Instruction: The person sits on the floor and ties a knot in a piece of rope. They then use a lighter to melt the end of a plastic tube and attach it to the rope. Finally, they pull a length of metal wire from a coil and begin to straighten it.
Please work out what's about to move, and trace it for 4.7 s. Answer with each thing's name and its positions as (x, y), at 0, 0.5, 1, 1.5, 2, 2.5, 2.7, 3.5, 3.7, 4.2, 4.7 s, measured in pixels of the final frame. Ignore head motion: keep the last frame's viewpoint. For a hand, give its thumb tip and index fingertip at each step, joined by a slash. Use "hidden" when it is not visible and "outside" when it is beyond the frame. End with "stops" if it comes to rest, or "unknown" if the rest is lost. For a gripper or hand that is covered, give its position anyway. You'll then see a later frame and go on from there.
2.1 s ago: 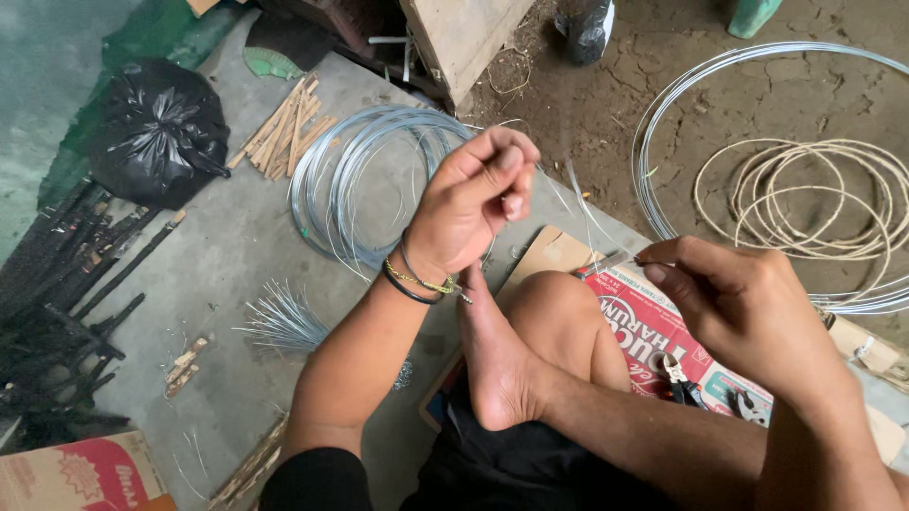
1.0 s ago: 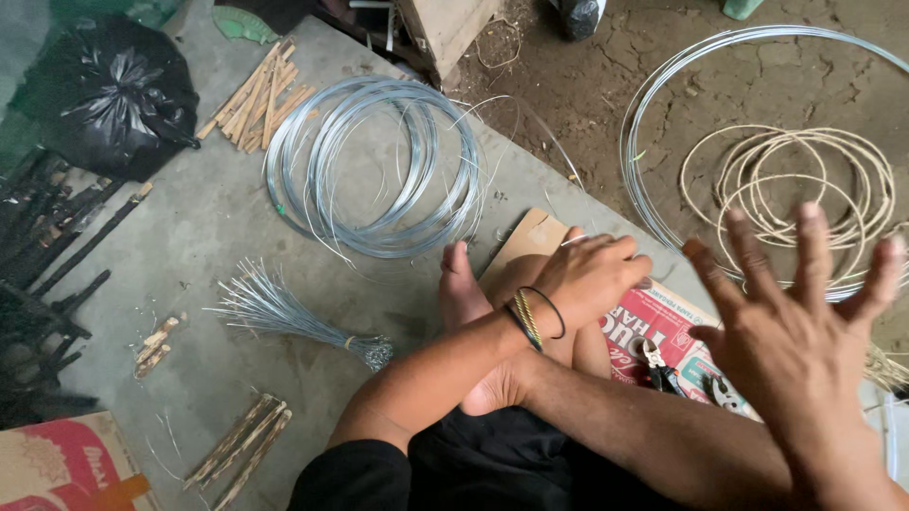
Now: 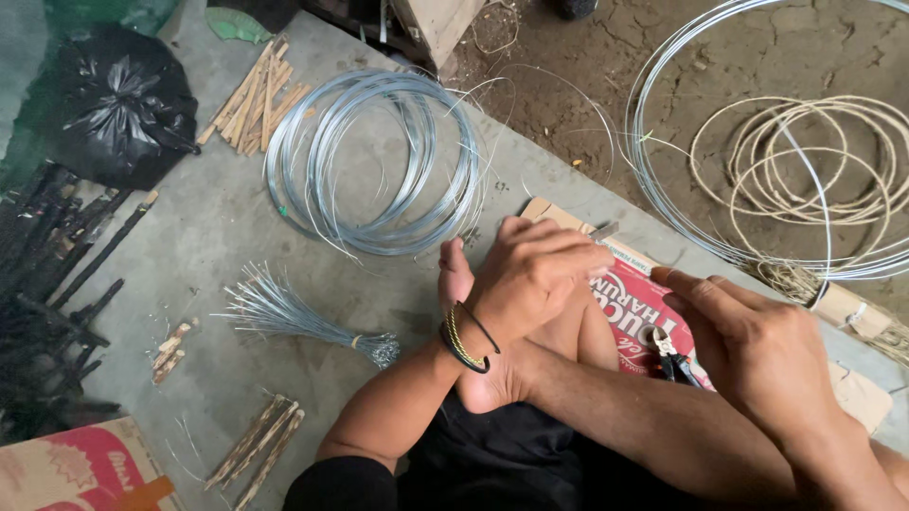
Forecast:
tied bundle of short cut wires: (308, 321) (308, 321) (278, 336) (277, 336) (278, 337) (307, 331) (327, 316) (370, 314) (404, 329) (409, 322) (385, 336)
few thin metal wire strands: (818, 199) (672, 270) (630, 259) (609, 275) (585, 285) (582, 291) (577, 294) (571, 288) (570, 283) (542, 300) (564, 327)
left hand: (576, 266)/(600, 259) (503, 203)/(504, 201) (362, 359)/(366, 346) (373, 362)/(376, 352) (372, 356)/(374, 351) (410, 361)/(404, 355) (425, 358)/(418, 351) (459, 337)/(448, 329) (525, 357)/(508, 346) (504, 355)/(493, 331) (494, 378)/(468, 345)
right hand: (677, 310)/(660, 276) (727, 296)/(718, 276) (686, 285)/(677, 270) (651, 300)/(641, 281) (641, 324)/(630, 292) (643, 325)/(632, 299) (641, 328)/(628, 299) (631, 324)/(615, 293) (624, 316)/(618, 293) (529, 357)/(526, 311) (478, 361)/(490, 304)

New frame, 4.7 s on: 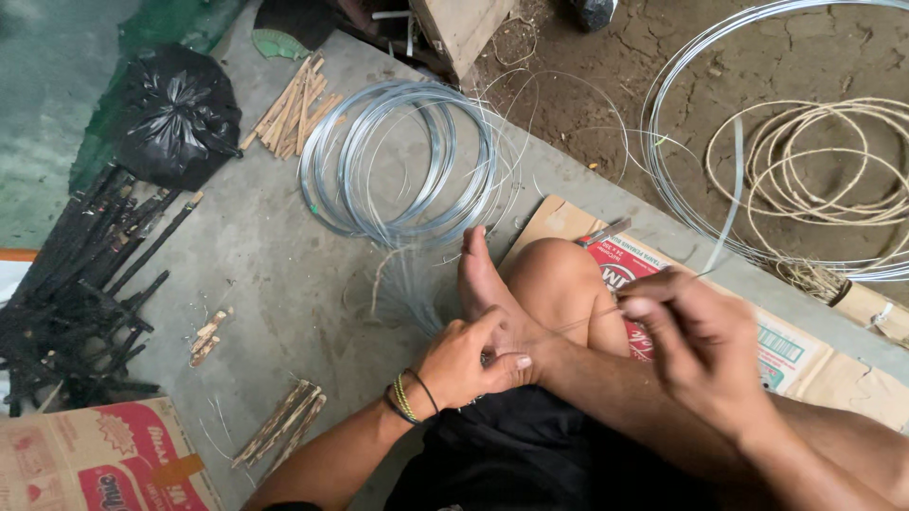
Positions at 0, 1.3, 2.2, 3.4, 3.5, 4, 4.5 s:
tied bundle of short cut wires: (425, 307) (464, 340) stops
few thin metal wire strands: (604, 309) (899, 273) outside (897, 193) (867, 193) (713, 181) (782, 240)
left hand: (524, 361)/(501, 327) (851, 247)/(867, 254) (879, 237)/outside (670, 104)/(668, 112) (648, 99)/(648, 103) (675, 102)/(673, 107) (800, 170)/(801, 169)
right hand: (516, 335)/(531, 282) outside outside outside outside outside (844, 282)/(840, 279)

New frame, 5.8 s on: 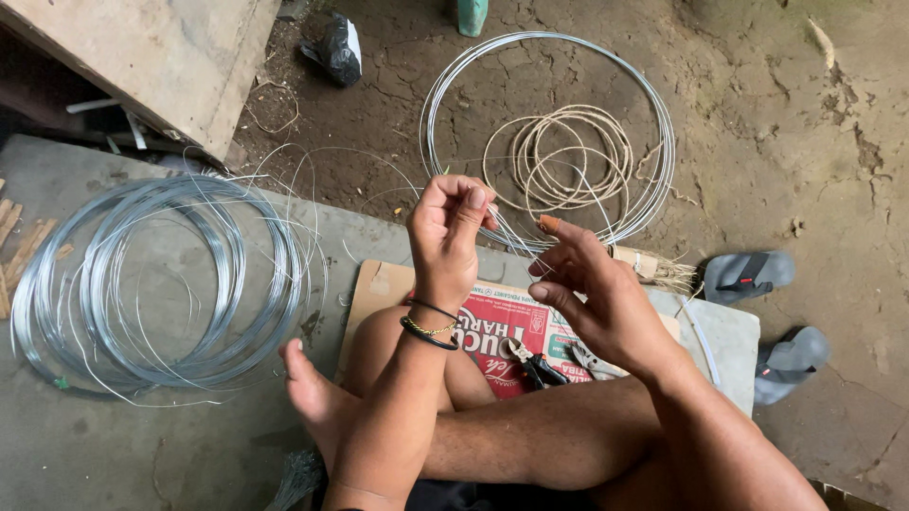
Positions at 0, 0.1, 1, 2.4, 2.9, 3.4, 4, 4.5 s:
few thin metal wire strands: (517, 241) (518, 242) (516, 215) (506, 163) (435, 204) (413, 224) (406, 249) (377, 255)
left hand: (477, 190)/(478, 195) (476, 190)/(478, 194) (510, 205)/(518, 209) (545, 225)/(544, 220) (411, 176)/(420, 170) (348, 171)/(368, 162) (308, 181)/(321, 176) (231, 190)/(246, 186)
right hand: (537, 286)/(538, 226) (541, 278)/(539, 230) (554, 263)/(549, 264) (543, 253)/(541, 253) (515, 284)/(511, 278) (509, 299)/(501, 287) (497, 305)/(494, 304) (516, 307)/(514, 307)

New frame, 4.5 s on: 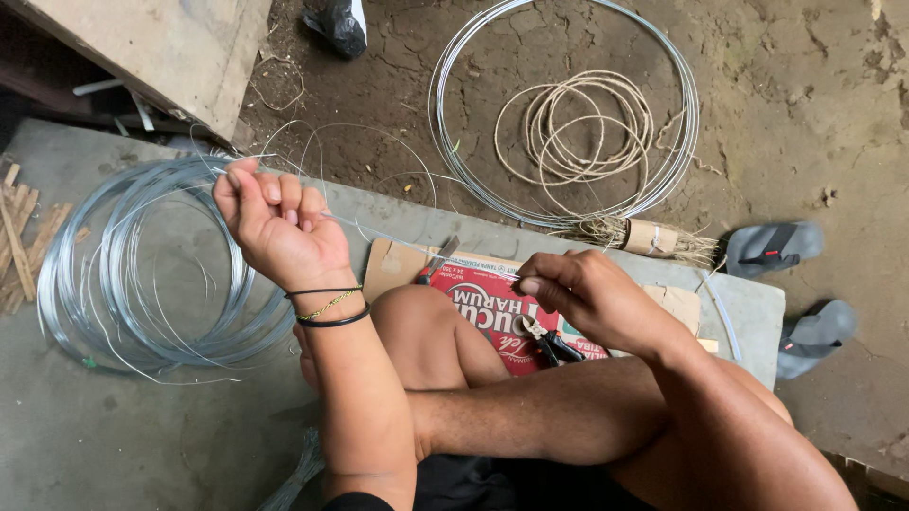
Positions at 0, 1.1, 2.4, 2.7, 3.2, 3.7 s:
few thin metal wire strands: (381, 236) (572, 245) (606, 222) (619, 217) stops
left hand: (230, 173)/(246, 169) (559, 240)/(570, 235) (588, 221)/(581, 222) (606, 222)/(604, 225) (606, 225)/(602, 232) (605, 231)/(604, 236)
right hand: (525, 287)/(524, 287) (591, 259)/(583, 252) (631, 209)/(633, 209) (651, 208)/(651, 200) (651, 207)/(656, 199) (654, 199)/(656, 180)

